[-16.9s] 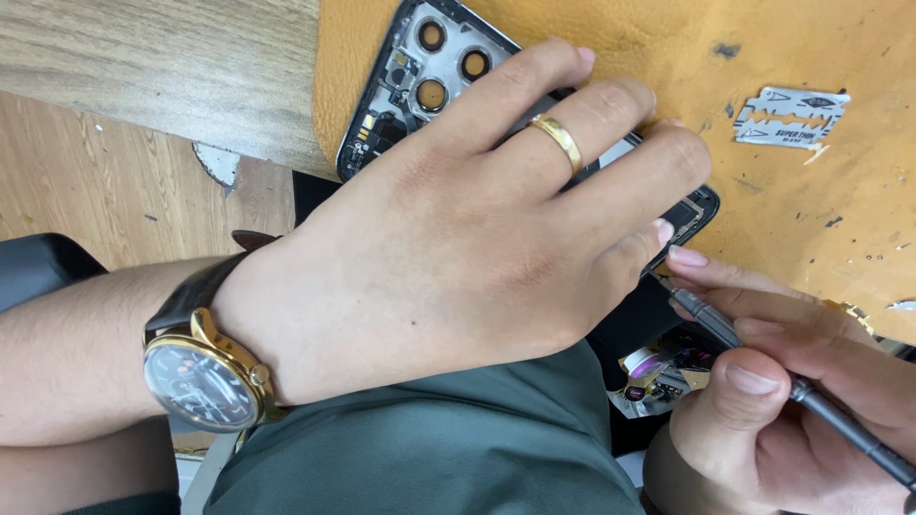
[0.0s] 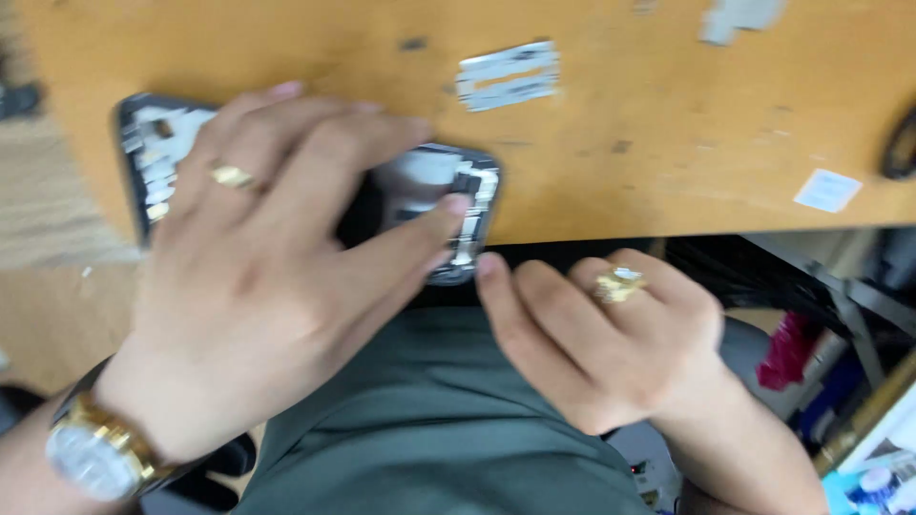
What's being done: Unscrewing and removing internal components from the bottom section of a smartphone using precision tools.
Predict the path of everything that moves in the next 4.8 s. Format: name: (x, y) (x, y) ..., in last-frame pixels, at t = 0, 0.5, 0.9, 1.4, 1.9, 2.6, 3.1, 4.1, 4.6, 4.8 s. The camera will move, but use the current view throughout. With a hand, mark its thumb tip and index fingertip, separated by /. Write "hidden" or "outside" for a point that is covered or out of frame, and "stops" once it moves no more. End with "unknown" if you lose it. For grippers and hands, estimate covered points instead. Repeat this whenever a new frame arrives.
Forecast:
opened smartphone housing: (308, 189) (346, 237) (373, 247) (359, 245) (327, 247) (310, 220) (333, 214) (320, 207) (310, 207) (308, 204)
silver knurled precision screwdriver: hidden outside outside outside outside (887, 219) outside (836, 208) (843, 214) (868, 211)
left hand: (479, 217)/(423, 158) (465, 261)/(484, 239) (473, 276)/(497, 256) (465, 274)/(487, 253) (456, 275)/(472, 250) (444, 242)/(448, 229) (450, 247)/(466, 225) (437, 234)/(454, 223) (433, 234)/(447, 217) (430, 233)/(448, 216)
right hand: (504, 283)/(493, 274) outside outside outside outside outside/(875, 222) outside/(853, 232) (852, 211)/(835, 194) (901, 221)/(849, 205) (900, 243)/(873, 202)

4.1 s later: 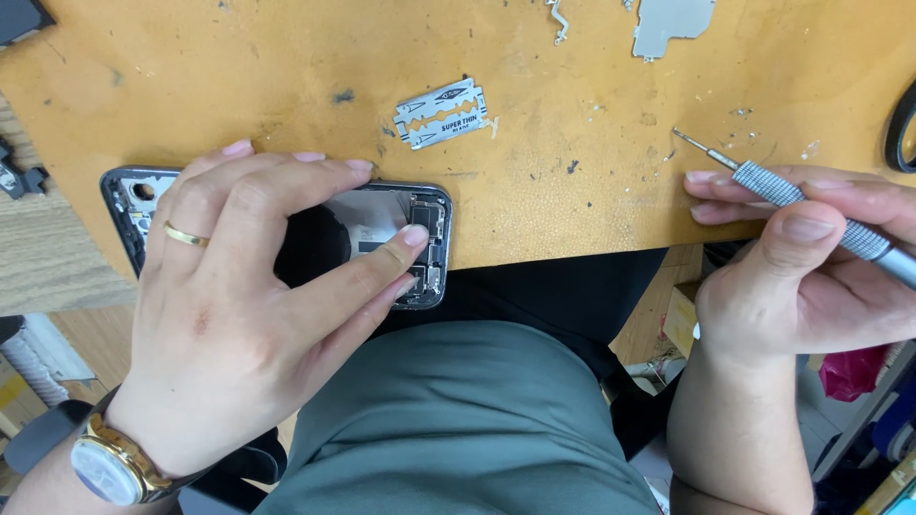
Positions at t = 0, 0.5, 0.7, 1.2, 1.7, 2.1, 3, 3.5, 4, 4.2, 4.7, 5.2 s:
opened smartphone housing: (276, 237) (268, 238) (266, 235) (273, 234) (251, 237) (230, 231) (240, 226) (224, 227) (197, 231) (174, 234) (171, 239) (193, 235)
silver knurled precision screwdriver: (801, 207) (817, 213) (856, 206) (732, 335) (656, 309) (609, 312) (605, 316) (649, 281) (529, 296) (466, 281) (348, 310) (346, 301)
left hand: (397, 254)/(409, 243) (392, 255)/(401, 239) (391, 254)/(402, 237) (400, 255)/(406, 245) (361, 234)/(354, 247) (350, 225)/(311, 213) (361, 220)/(330, 227) (339, 215)/(297, 223) (286, 226)/(283, 251) (256, 234)/(258, 258) (236, 246)/(237, 272) (265, 227)/(259, 259)
right hand: (823, 209)/(822, 188) (886, 217)/(844, 198) (902, 239)/(877, 193) (672, 315)/(732, 283) (662, 284)/(642, 273) (609, 292)/(629, 280) (603, 285)/(621, 277) (683, 308)/(660, 267) (562, 300)/(583, 278) (530, 319)/(563, 247) (385, 295)/(448, 285) (377, 291)/(449, 275)

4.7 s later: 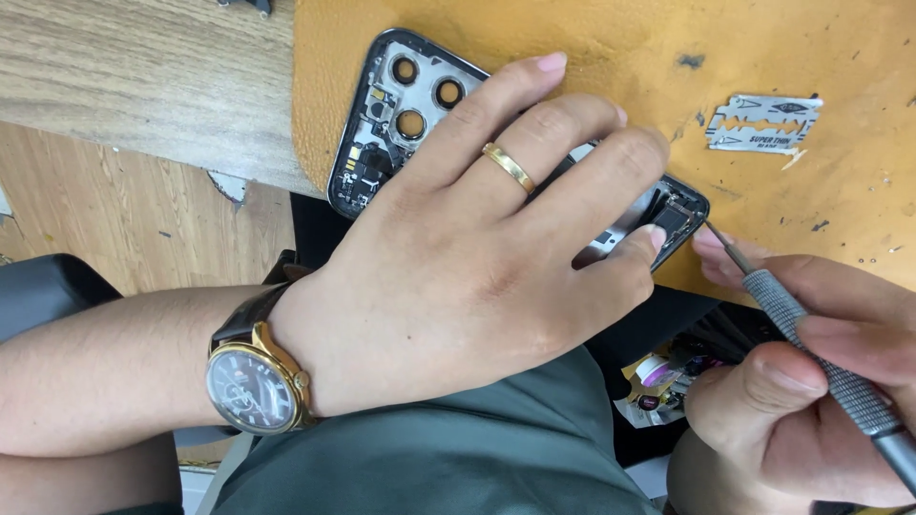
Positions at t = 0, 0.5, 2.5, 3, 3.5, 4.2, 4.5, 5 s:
opened smartphone housing: (515, 169) (512, 168) (490, 182) (517, 187) (538, 177) (507, 166) (500, 170) (499, 171)
silver knurled precision screwdriver: (816, 355) (810, 343) hidden (861, 294) (890, 308) (824, 264) (823, 249) (831, 257)
left hand: (634, 217)/(595, 241) (647, 201)/(605, 232) (625, 214)/(568, 256) (663, 230)/(621, 258) (702, 238)/(631, 257) (618, 230)/(636, 220) (619, 221)/(649, 184) (633, 237)/(589, 270)
right hand: (787, 334)/(825, 340) (780, 328)/(814, 326) unknown

